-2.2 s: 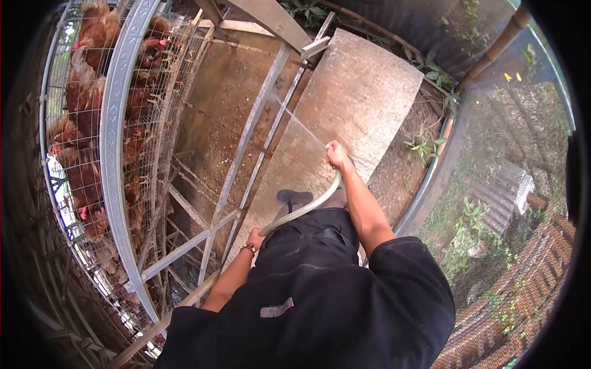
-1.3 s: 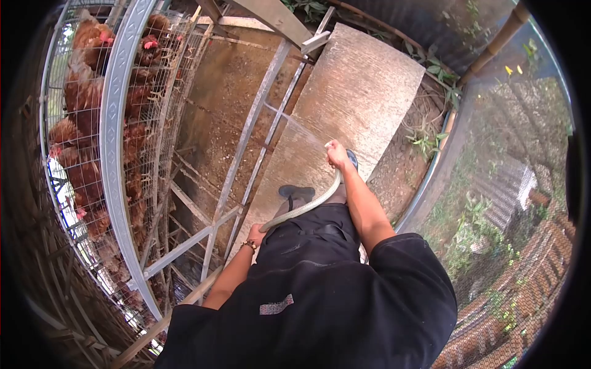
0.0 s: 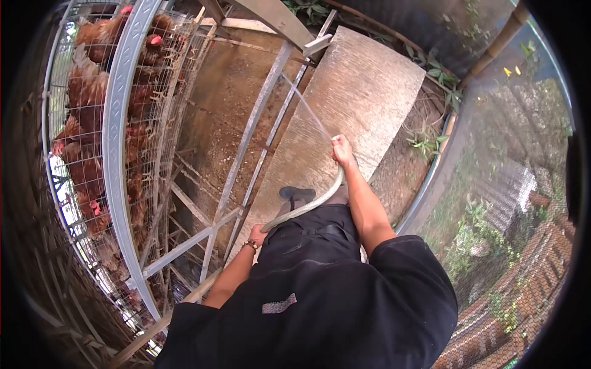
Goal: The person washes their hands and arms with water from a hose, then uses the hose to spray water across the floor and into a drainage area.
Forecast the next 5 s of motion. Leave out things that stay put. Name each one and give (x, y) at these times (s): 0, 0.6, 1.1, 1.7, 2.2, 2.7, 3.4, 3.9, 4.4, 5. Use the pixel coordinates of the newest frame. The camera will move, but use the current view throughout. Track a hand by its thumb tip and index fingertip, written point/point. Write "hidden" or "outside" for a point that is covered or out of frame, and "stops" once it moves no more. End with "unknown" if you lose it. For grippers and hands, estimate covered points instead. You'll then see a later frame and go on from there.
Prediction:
translucent green water hose: (310, 206) (315, 204) (310, 200) (280, 194) (257, 195) (220, 241) (203, 248) (192, 259) (211, 245) (218, 244)
left hand: (273, 228)/(271, 231) (275, 229)/(271, 231) (275, 226)/(272, 230) (251, 230)/(248, 235) (222, 233)/(225, 230) (181, 187)/(183, 186) (162, 191)/(163, 187) (154, 195)/(157, 195) (134, 214)/(142, 221) (112, 242)/(122, 248)
right hand: (334, 139)/(333, 140) (335, 137)/(335, 138) (326, 129)/(325, 128) (276, 116)/(281, 113) (218, 144)/(220, 137) (179, 204)/(178, 190) (161, 211)/(166, 201) (160, 233)/(161, 224) (171, 206)/(180, 203) (174, 203)/(186, 198)

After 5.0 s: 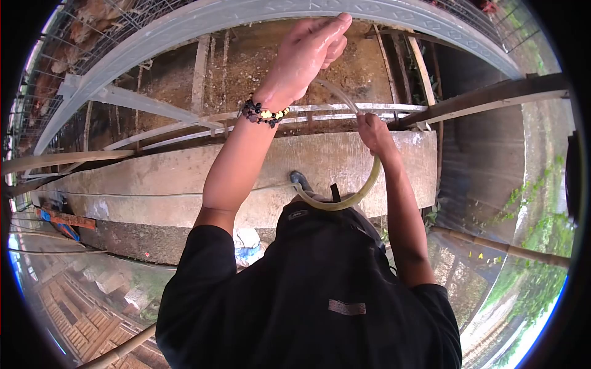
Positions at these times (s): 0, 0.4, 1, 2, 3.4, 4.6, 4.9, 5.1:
translucent green water hose: (351, 201) (351, 203) (351, 204) (338, 203) stops
left hand: (346, 16)/(322, 46) (347, 31)/(319, 57) (272, 37)/(297, 47) (276, 66)/(287, 72) (305, 78)/(308, 56) (292, 77)/(316, 45) (288, 79)/(314, 45) (289, 82)/(311, 44)
right hand: (360, 112)/(364, 123) (356, 113)/(362, 125) (354, 112)/(360, 129) (301, 119)/(335, 132) (296, 117)/(317, 128) (288, 131)/(318, 141) (286, 137)/(319, 144) (284, 135)/(317, 144)

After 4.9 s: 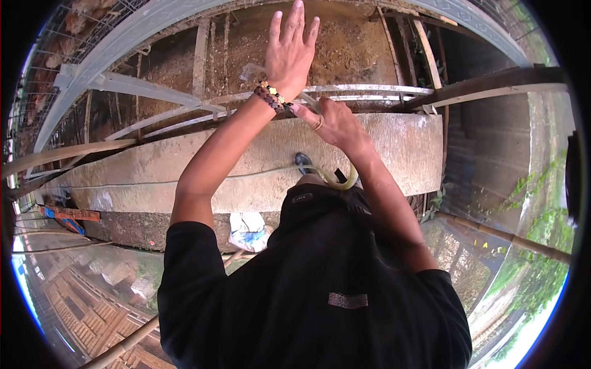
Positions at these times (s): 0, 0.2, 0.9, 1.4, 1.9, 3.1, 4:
translucent green water hose: (345, 185) (346, 185) (347, 184) (347, 183) (348, 184) (383, 200) (386, 227)
left hand: (293, 52)/(320, 17) (294, 55)/(317, 16) (317, 34)/(321, 26) (284, 20)/(327, 30) (257, 35)/(305, 44) (311, 139)/(311, 106) (327, 197)/(326, 183)
right hand: (292, 111)/(326, 121) (290, 110)/(324, 120) (307, 91)/(331, 113) (322, 90)/(332, 107) (333, 87)/(340, 103) (399, 143)/(401, 157) (428, 187)/(425, 199)

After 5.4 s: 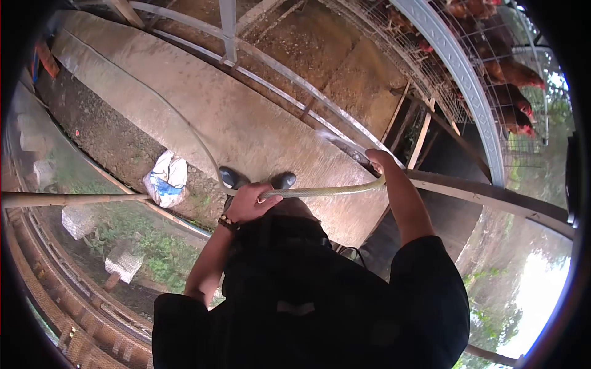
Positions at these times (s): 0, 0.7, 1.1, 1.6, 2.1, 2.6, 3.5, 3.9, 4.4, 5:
translucent green water hose: (323, 192) (276, 170) (266, 164) (251, 143) (239, 129) (229, 117) (219, 115) (211, 118) (197, 114) (196, 94)
left hand: (281, 199)/(271, 195) (208, 185)/(206, 187) (198, 180)/(197, 182) (181, 148)/(179, 153) (171, 138)/(167, 145) (162, 132)/(158, 140) (155, 128)/(152, 136) (144, 128)/(140, 134) (134, 102)/(128, 104) (140, 71)/(134, 70)
right hand: (367, 154)/(367, 160) (330, 128)/(335, 136) (324, 124)/(327, 131) (310, 117)/(312, 123) (289, 99)/(293, 103) (278, 82)/(279, 89) (267, 79)/(270, 85) (260, 82)/(263, 89) (250, 92)/(249, 97) (256, 96)/(249, 98)

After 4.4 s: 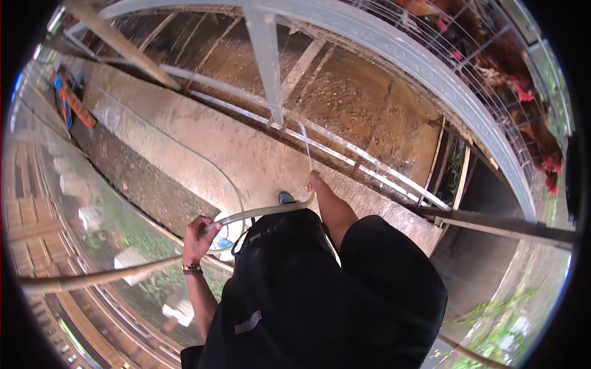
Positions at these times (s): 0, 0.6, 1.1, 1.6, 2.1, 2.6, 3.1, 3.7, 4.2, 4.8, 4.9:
translucent green water hose: (270, 211) (268, 197) (265, 199) (245, 214) (259, 235) (271, 244) (271, 248) (270, 251) (268, 252) stops
left hand: (219, 226)/(212, 225) (216, 195)/(209, 193) (213, 184)/(206, 183) (187, 203)/(185, 202) (207, 214)/(206, 208) (219, 226)/(215, 223) (225, 238)/(221, 233) (228, 243)/(223, 238) (228, 245)/(224, 239) (226, 249)/(224, 242) (225, 249)/(223, 242)
right hand: (309, 173)/(308, 176) (317, 179)/(310, 182) (326, 190)/(321, 194) (313, 200)/(313, 197) (327, 237)/(327, 231) (326, 242)/(326, 240) (327, 243)/(327, 241) (322, 245)/(323, 243) (318, 246)/(318, 245) stops

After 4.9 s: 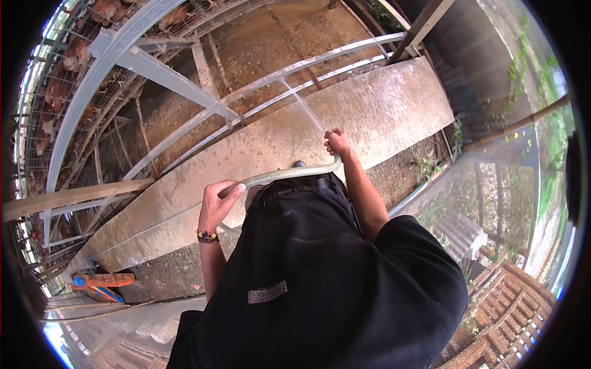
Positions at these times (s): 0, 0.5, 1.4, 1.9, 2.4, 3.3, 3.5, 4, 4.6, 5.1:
translucent green water hose: (293, 173) (291, 172) (290, 173) (291, 172) (288, 170) (288, 170) (288, 170) (287, 169) (285, 170) (242, 186)
left hand: (243, 187)/(240, 188) (241, 188)/(239, 188) (243, 188)/(240, 189) (244, 186)/(241, 187) (243, 186)/(240, 187) (244, 185)/(241, 186) (243, 185)/(241, 186) (244, 183)/(242, 184) (238, 189)/(235, 190) (198, 223)/(200, 223)
right hand: (327, 134)/(327, 135) (324, 135)/(324, 135) (318, 135)/(318, 136) (322, 133)/(322, 133) (317, 132)/(314, 135) (313, 131)/(309, 138) (312, 130)/(308, 139) (310, 129)/(307, 137) (304, 125)/(303, 132) (261, 128)/(263, 132)

